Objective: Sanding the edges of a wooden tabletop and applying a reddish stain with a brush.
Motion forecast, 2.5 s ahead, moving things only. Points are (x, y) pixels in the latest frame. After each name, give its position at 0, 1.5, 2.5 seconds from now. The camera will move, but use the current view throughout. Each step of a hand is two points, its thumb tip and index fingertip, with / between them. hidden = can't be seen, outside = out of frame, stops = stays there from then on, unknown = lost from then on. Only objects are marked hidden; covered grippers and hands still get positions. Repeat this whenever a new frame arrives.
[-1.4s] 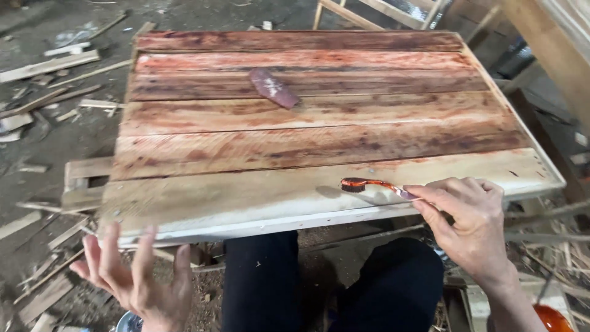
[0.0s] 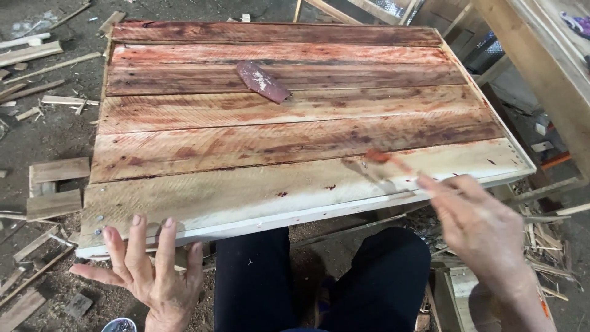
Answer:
red-stained toothbrush: (398, 166) (271, 202) (441, 196)
left hand: (200, 244)/(171, 221) (108, 285)/(57, 260) (146, 248)/(81, 232)
right hand: (432, 203)/(418, 178) (324, 213)/(298, 196) (451, 241)/(438, 207)

